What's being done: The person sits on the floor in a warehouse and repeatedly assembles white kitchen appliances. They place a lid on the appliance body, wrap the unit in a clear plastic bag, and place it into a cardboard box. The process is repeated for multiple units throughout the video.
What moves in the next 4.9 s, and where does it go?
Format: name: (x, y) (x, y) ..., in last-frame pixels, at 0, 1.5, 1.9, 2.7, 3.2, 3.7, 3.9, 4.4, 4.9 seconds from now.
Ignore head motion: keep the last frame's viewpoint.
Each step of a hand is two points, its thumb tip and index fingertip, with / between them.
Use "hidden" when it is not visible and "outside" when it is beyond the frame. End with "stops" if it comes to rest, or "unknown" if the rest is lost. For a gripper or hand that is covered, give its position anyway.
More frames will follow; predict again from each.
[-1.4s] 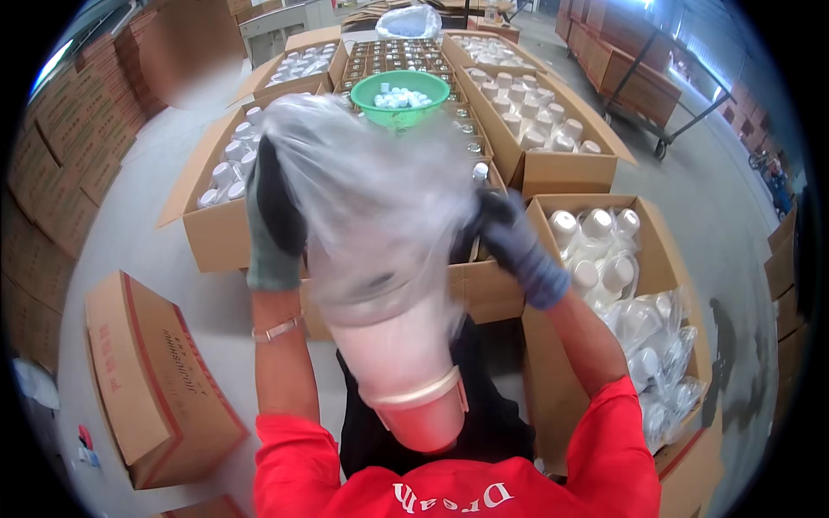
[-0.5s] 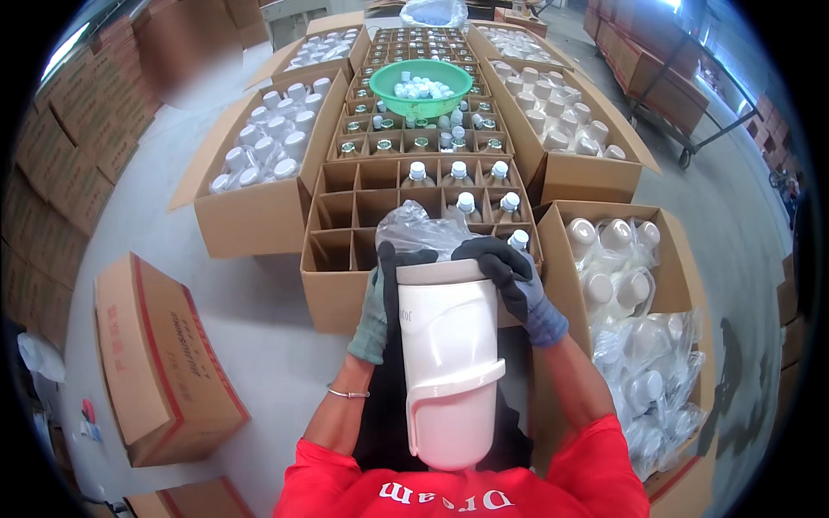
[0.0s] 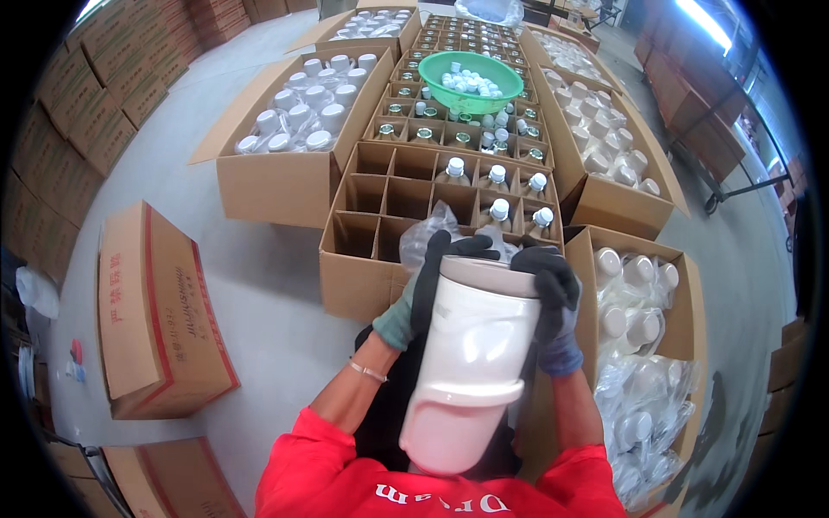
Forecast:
white thermos jug body: (469, 369) (459, 384) (441, 372) (441, 376) (443, 377) (456, 371) (461, 374) (454, 359) (459, 384)
beige round screw-on lid: (490, 275) (483, 286) (455, 272) (455, 285) (455, 288) (471, 296) (475, 305) (466, 300) (474, 323)
left hand: (446, 237)/(488, 244) (461, 300)/(470, 251) (352, 236)/(376, 217) (376, 212)/(441, 218) (433, 254)/(474, 249) (298, 236)/(325, 206) (354, 288)/(373, 235) (323, 227)/(379, 208) (424, 266)/(465, 289)
right hand: (536, 275)/(519, 264) (519, 275)/(500, 250) (563, 237)/(528, 222) (622, 273)/(583, 193) (448, 283)/(448, 235) (608, 253)/(552, 229) (544, 240)/(496, 225) (671, 274)/(632, 213) (492, 371)/(462, 336)

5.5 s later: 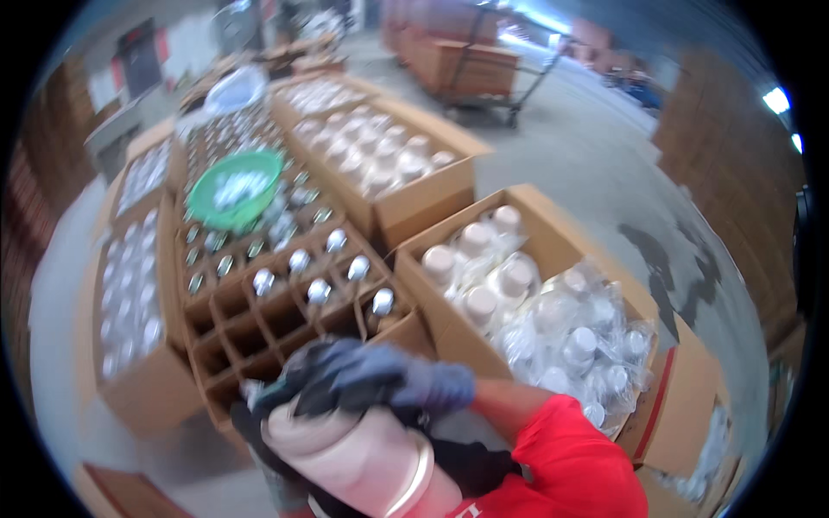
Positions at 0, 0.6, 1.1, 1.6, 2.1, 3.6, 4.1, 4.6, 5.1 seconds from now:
white thermos jug body: (376, 466) (393, 466) (390, 459) (397, 477) (394, 500) (346, 438) (338, 443) (355, 425) (328, 425)
beige round screw-on lid: (311, 421) (355, 373) (343, 367) (364, 379) (377, 430) (294, 374) (303, 404) (325, 392) (261, 345)
left hand: (244, 401)/(291, 381) (308, 393)/(308, 363) (240, 408)/(242, 379) (304, 404)/(311, 371) (281, 439)/(336, 445) (261, 376)/(291, 368) (256, 390)/(274, 375) (321, 418)/(288, 370) (246, 349)/(241, 349)
right hand: (353, 408)/(327, 395) (378, 360)/(354, 346) (417, 296)/(373, 300) (360, 396)/(381, 379) (423, 451)/(364, 407) (276, 389)/(264, 361) (320, 408)/(290, 387) (323, 329)/(313, 361) (271, 353)/(255, 320)

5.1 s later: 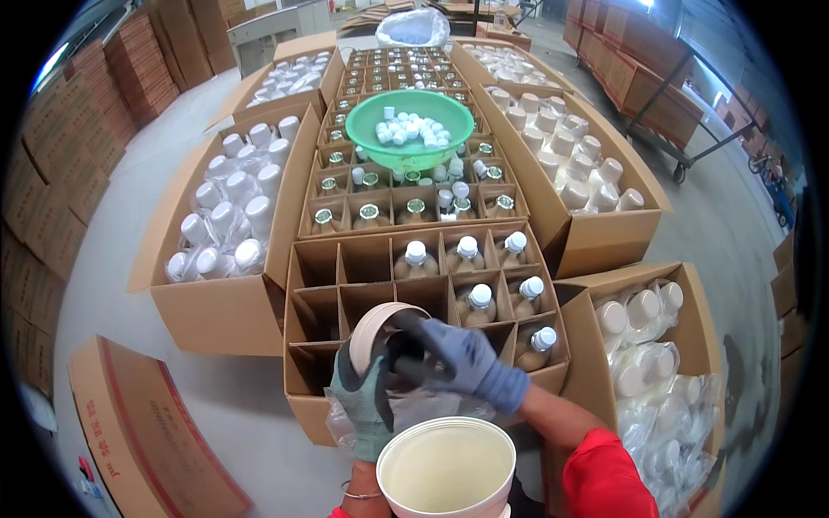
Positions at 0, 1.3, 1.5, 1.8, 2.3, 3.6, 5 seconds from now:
white thermos jug body: (447, 477) (457, 506) outside stops
beige round screw-on lid: (389, 339) (322, 391) (334, 448) (344, 410) (386, 389) (452, 440) (436, 443)
silver glass thermos liner: (416, 262) (441, 378) (451, 413) (457, 448) hidden hidden hidden
left hand: (374, 347)/(363, 339) (419, 416)/(413, 390) (426, 467)/(426, 443) (367, 437)/(377, 408) (367, 396)/(348, 369) (390, 434)/(410, 414) (378, 405)/(423, 404)
right hand: (407, 364)/(401, 317) (479, 408)/(507, 318) (475, 439)/(482, 355) (476, 431)/(452, 415) (428, 448)/(418, 395) (487, 440)/(466, 421) (469, 459)/(476, 426)

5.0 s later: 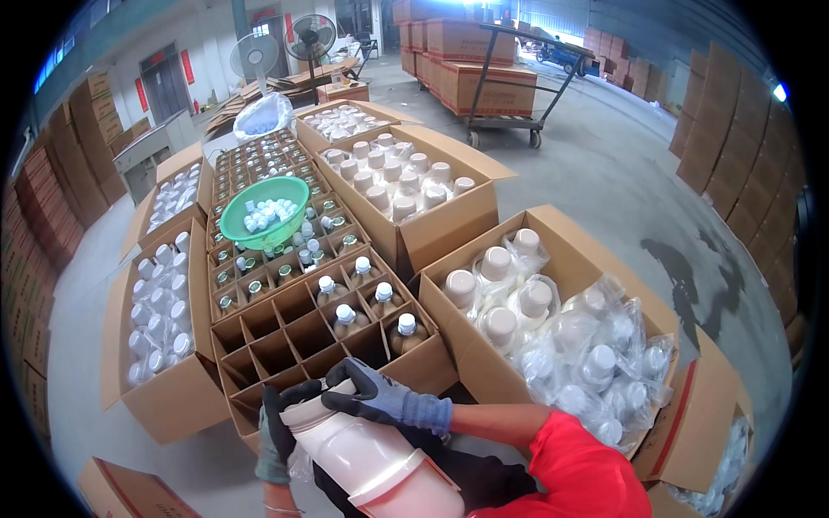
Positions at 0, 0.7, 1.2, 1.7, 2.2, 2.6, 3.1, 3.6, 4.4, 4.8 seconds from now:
white thermos jug body: (376, 469) (382, 463) (378, 472) (353, 475) (348, 479) (375, 479) (358, 479) (363, 482) (398, 504) (376, 501)
beige round screw-on lid: (317, 405) (327, 397) (340, 410) (318, 413) (310, 421) (338, 421) (316, 418) (326, 429) (356, 450) (341, 426)
left hand: (269, 388)/(307, 388) (290, 402)/(307, 395) (297, 392)/(329, 387) (283, 423)/(301, 396) (275, 439)/(301, 393) (334, 451)/(311, 409) (296, 430)/(304, 399) (318, 453)/(307, 411) (353, 505)/(343, 486) outside/(379, 501)
right hand: (326, 400)/(341, 387) (359, 375)/(340, 370) (348, 394)/(336, 394) (337, 406)/(329, 384) (335, 432)/(309, 404) (360, 384)/(341, 403) (325, 403)/(320, 397) (345, 426)/(324, 411) (402, 461)/(372, 433) (364, 437)/(338, 412)

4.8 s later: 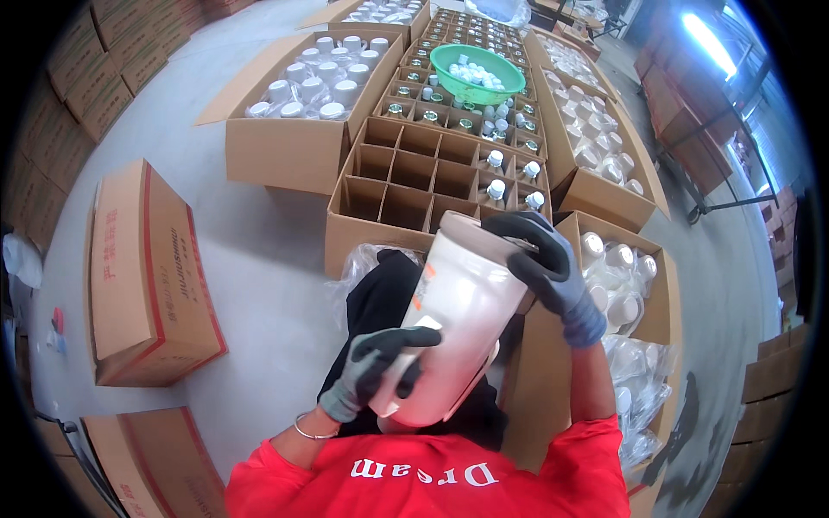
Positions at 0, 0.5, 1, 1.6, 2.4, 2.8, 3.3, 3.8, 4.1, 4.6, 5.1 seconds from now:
white thermos jug body: (451, 330) (445, 329) (442, 327) (448, 330) (446, 326) (445, 328) (461, 359) (427, 397) (445, 368) (466, 333) (455, 318)
beige round screw-on lid: (490, 242) (470, 238) (457, 237) (476, 245) (455, 238) (460, 249) (518, 289) (486, 323) (488, 319) (501, 260) (479, 229)
left hand: (417, 358)/(438, 337) (452, 372)/(471, 341) (488, 381)/(498, 339) (429, 362)/(452, 333) (505, 381)/(509, 338) (474, 374)/(483, 348) (430, 363)/(421, 320) (379, 356)/(398, 331) (428, 380)/(434, 331) (462, 368)/(433, 315) (363, 277)/(358, 272)
right hand: (503, 264)/(494, 231) (489, 243)/(484, 225) (475, 233)/(476, 227) (496, 246)/(477, 218) (477, 246)/(479, 226) (489, 243)/(477, 231) (500, 275)/(509, 265) (501, 332)/(487, 302) (535, 333)/(534, 308) (520, 261)/(532, 263) (460, 227)/(454, 227)

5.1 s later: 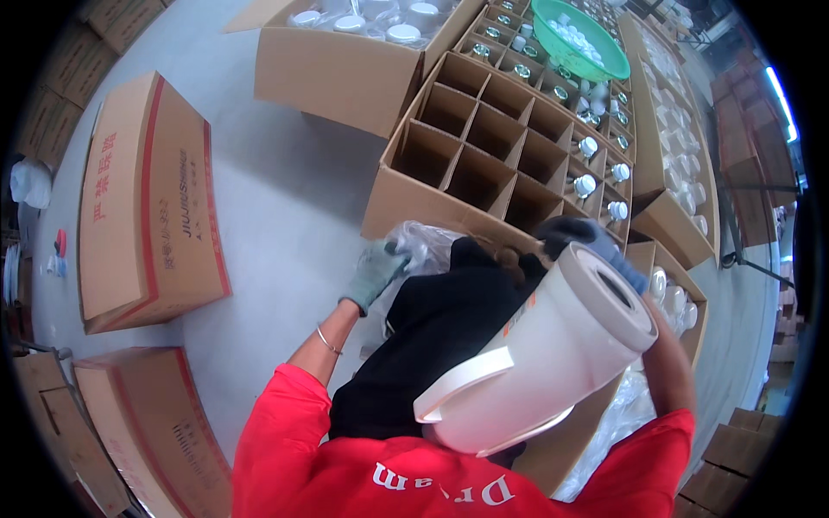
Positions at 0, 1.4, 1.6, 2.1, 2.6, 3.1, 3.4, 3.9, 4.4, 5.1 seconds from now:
white thermos jug body: (525, 369) (525, 369) (525, 369) (525, 369) (525, 369) (483, 341) (488, 323) (678, 397) (680, 371) hidden
beige round screw-on lid: (609, 295) (609, 295) (609, 295) (609, 295) (609, 295) (558, 255) (567, 241) hidden hidden hidden
clear plastic bag: (417, 255) (539, 148) (575, 178) (499, 104) (535, 185) (481, 315) (478, 299) (677, 396) (677, 377) hidden
white thermos in plastic wrap: hidden hidden hidden hidden (623, 403) (623, 403) (623, 403) (623, 403) (623, 403) (691, 409)
left hand: (409, 253)/(402, 242) (511, 159)/(511, 149) (523, 199)/(526, 192) (492, 151)/(518, 147) (440, 272)/(443, 243) (361, 363)/(379, 350) (433, 349)/(428, 299) (657, 402)/(671, 394) (625, 391)/(622, 391) (633, 360)/(642, 368)
right hand: (555, 240)/(544, 234) (556, 198)/(560, 164) (609, 227)/(629, 194) (616, 235)/(633, 194) (618, 298)/(642, 280) (456, 465)/(450, 453) (447, 460)/(442, 446) (705, 394)/(723, 384) (679, 374)/(685, 370) (662, 388)/(666, 368)

